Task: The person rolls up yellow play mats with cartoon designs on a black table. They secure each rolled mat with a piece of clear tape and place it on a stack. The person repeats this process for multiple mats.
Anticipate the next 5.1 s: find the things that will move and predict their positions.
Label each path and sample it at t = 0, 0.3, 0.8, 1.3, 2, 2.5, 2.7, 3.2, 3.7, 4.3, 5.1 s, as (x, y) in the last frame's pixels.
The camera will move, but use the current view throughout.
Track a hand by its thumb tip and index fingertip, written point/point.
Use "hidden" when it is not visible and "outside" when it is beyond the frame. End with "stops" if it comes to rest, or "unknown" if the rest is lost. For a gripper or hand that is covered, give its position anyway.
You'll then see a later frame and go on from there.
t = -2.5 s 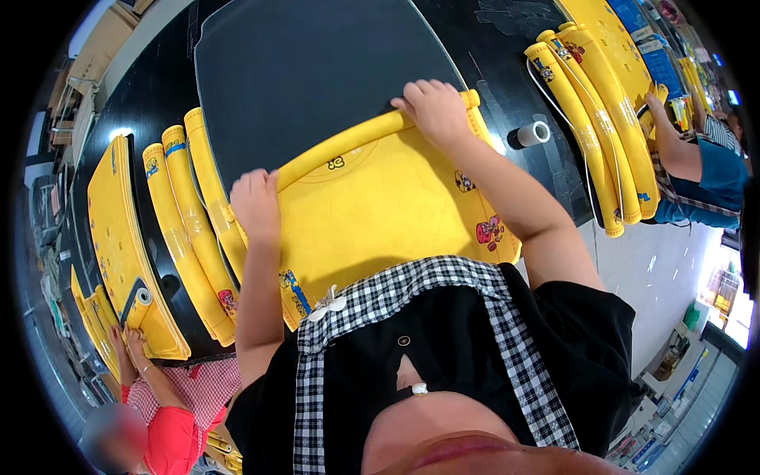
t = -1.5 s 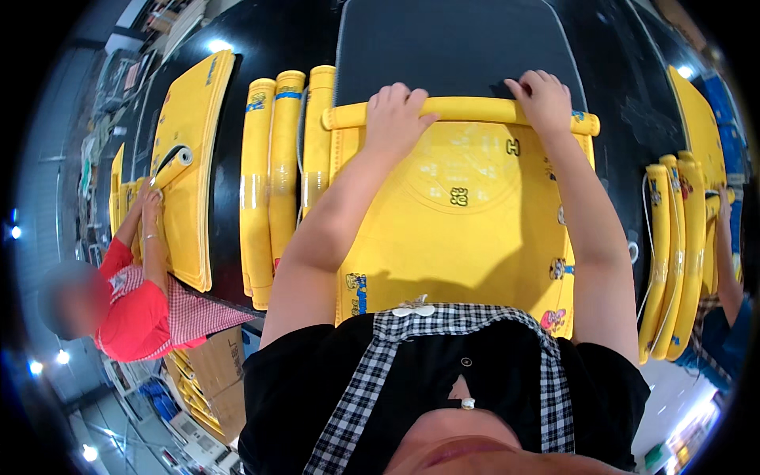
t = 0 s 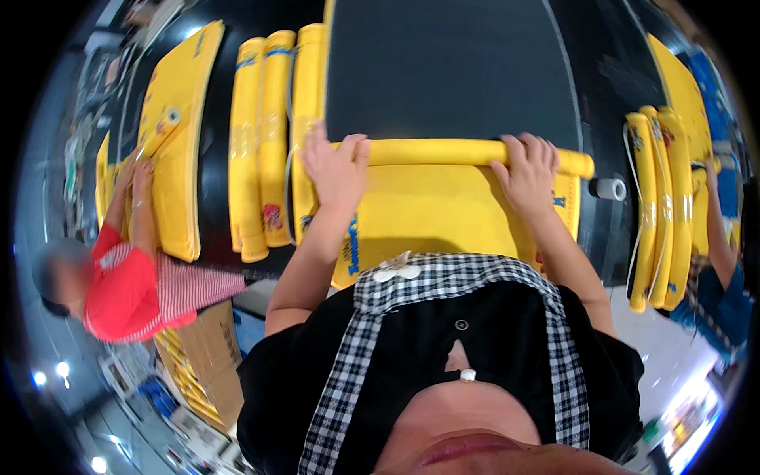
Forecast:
yellow cartoon play mat with dark backing: (442, 147) (463, 104) (452, 61) (444, 222) (446, 114) (448, 191) (453, 188) (454, 188) (447, 180) stops
roll of clear tape: (610, 189) (610, 189) (610, 189) (610, 189) (610, 189) (610, 189) (610, 189) (599, 166) (467, 130) (438, 115) (444, 126)
left hand: (364, 145)/(357, 137) (423, 114)/(412, 90) (439, 81)/(432, 45) (423, 238)/(420, 202) (431, 130)/(424, 96) (426, 210)/(425, 178) (444, 207)/(444, 171) (459, 201)/(450, 161) (449, 155)/(451, 141) (441, 139)/(435, 125) (430, 138)/(426, 128)
right hand: (493, 161)/(507, 138) (496, 82)/(507, 79) (465, 56)/(478, 45) (468, 238)/(472, 206) (454, 131)/(463, 93) (455, 211)/(464, 180) (486, 200)/(496, 159) (575, 171)/(591, 159) (454, 153)/(448, 126) (448, 120)/(447, 104) (443, 127)/(439, 118)

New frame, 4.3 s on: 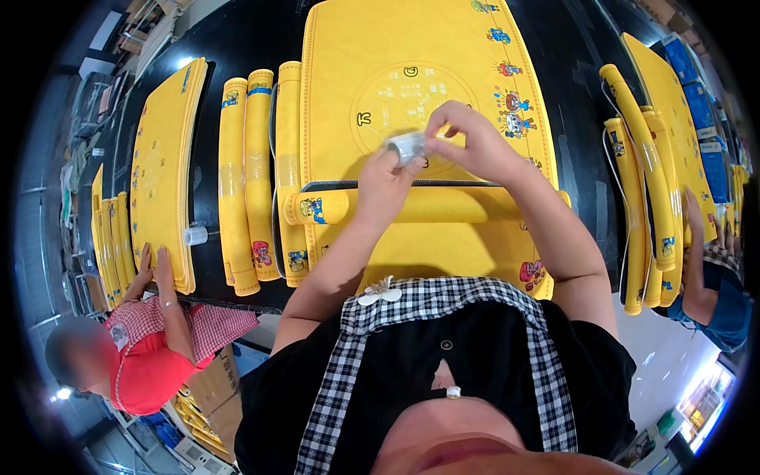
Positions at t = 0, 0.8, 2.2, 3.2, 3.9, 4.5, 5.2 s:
yellow cartoon play mat with dark backing: (425, 204) (432, 205) (428, 192) (416, 77) (430, 118) (425, 177) (448, 142)
roll of clear tape: (407, 148) (415, 158) (413, 221) (412, 102) (425, 146) (426, 205) (442, 166)
left hand: (424, 163)/(418, 147) (413, 162)/(409, 152) (402, 222)/(398, 225) (423, 118)/(415, 108) (436, 175)/(426, 144) (429, 235)/(423, 201) (448, 177)/(443, 167)
right hand: (429, 144)/(428, 126) (425, 150)/(421, 140) (461, 206)/(458, 166) (442, 99)/(438, 66) (471, 127)/(474, 92) (471, 182)/(482, 141) (496, 141)/(501, 112)

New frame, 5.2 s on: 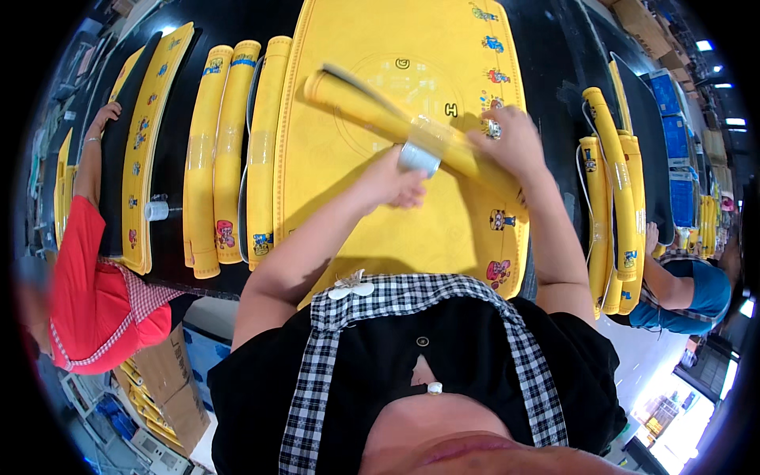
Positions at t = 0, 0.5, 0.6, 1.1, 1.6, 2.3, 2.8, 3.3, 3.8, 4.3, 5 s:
yellow cartoon play mat with dark backing: (430, 137) (446, 98) (448, 98) (370, 132) (235, 132) (264, 139) stops
roll of clear tape: (419, 159) (456, 144) (488, 256) (406, 192) (441, 172) (567, 208) stops
yellow cartoon play mat with dark backing: (400, 101) (400, 101) (400, 101) (400, 101) (400, 101) (416, 111) (410, 109) (412, 123) (409, 261) (432, 68) (428, 113)
left hand: (423, 171)/(417, 161) (462, 167)/(462, 162) (476, 224)/(477, 206) (354, 175)/(334, 122) (233, 168)/(204, 144) (313, 213)/(286, 179) (267, 186)/(274, 180) (293, 171)/(300, 159) (190, 210)/(185, 164) (305, 99)/(295, 96) (302, 189)/(288, 173)
right hand: (474, 142)/(483, 114) (430, 112)/(456, 90) (430, 116)/(455, 92) (400, 161)/(378, 115) (438, 184)/(447, 158) (506, 214)/(530, 199) (516, 197)/(519, 201) (551, 173)/(539, 170) (649, 258)/(640, 234) (520, 130)/(541, 129) (517, 185)/(531, 171)

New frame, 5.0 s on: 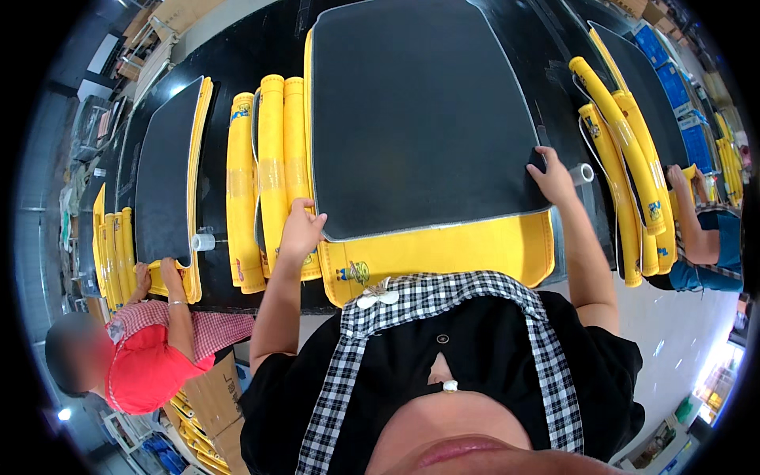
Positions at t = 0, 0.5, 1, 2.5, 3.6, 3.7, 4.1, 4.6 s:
yellow cartoon play mat with dark backing: (422, 113) (429, 127) (427, 121) (428, 133) (422, 130) (421, 130) (423, 126) (425, 125)
left hand: (324, 214)/(308, 202) (406, 226)/(409, 214) (427, 222)/(436, 211) (435, 216)/(434, 205) (406, 192)/(398, 192) (403, 187)/(394, 190) (383, 181)/(367, 191) (368, 177)/(350, 189)
right hand: (530, 164)/(540, 147) (470, 214)/(471, 204) (463, 179)/(468, 179) (454, 213)/(454, 205) (448, 186)/(462, 181) (450, 181)/(465, 176) (465, 170)/(483, 167) (510, 162)/(524, 168)

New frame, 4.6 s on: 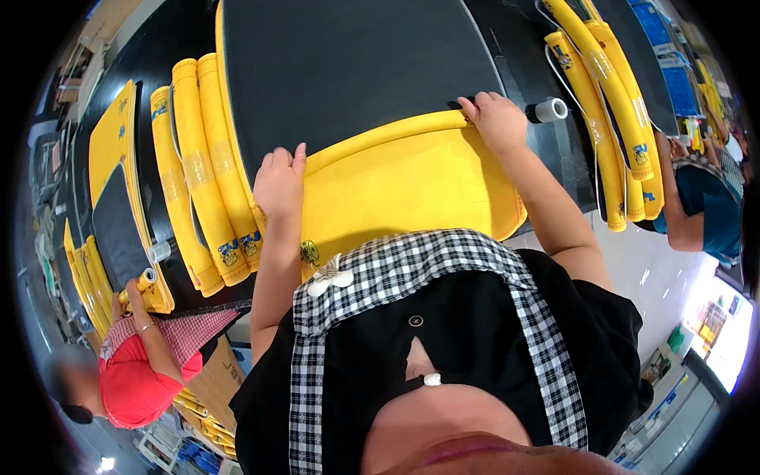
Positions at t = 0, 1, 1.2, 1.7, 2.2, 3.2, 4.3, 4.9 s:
yellow cartoon play mat with dark backing: (356, 77) (358, 67) (360, 79) (352, 51) (337, 15) (378, 174) (332, 23) (357, 154)
left hand: (301, 146)/(285, 163) (287, 128)/(276, 134) (296, 146)/(285, 140) (303, 100)/(295, 81) (291, 31)/(277, 20) (371, 199)/(348, 170) (319, 37)/(297, 13) (258, 193)/(240, 182)
right hand: (461, 103)/(478, 108) (440, 81)/(458, 81) (435, 104)/(451, 87) (404, 38)/(425, 34) outside (400, 185)/(403, 151) (351, 41)/(357, 3) (450, 134)/(482, 97)

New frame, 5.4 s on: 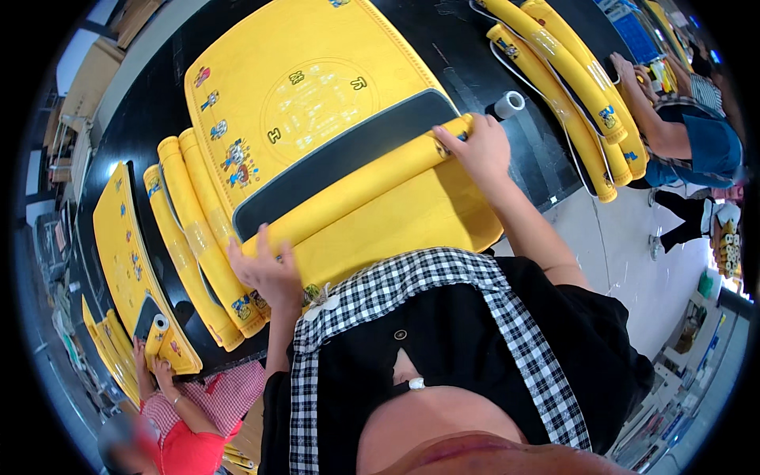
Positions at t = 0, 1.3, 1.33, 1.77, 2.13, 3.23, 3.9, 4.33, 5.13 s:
roll of clear tape: (508, 104) (305, 165) (306, 165) (294, 165) (284, 141) (361, 245) (348, 213) (302, 121) (324, 137)
yellow cartoon play mat with dark backing: (356, 188) (353, 200) (353, 199) (350, 202) (349, 199) (353, 206) (336, 186) (293, 100) (321, 111)
left hand: (289, 241)/(264, 225) (338, 179)/(332, 165) (338, 180)/(333, 165) (331, 175)/(325, 164) (325, 171)/(303, 155) (341, 206)/(330, 202) (351, 218)/(348, 209) (319, 128)/(305, 125) (334, 146)/(328, 140)
right hand: (436, 131)/(465, 120) (344, 162)/(323, 139) (345, 156)/(325, 137) (327, 154)/(319, 142) (311, 140)/(315, 135) (347, 187)/(348, 171) (374, 204)/(350, 147) (333, 95)/(309, 59) (358, 124)/(350, 92)

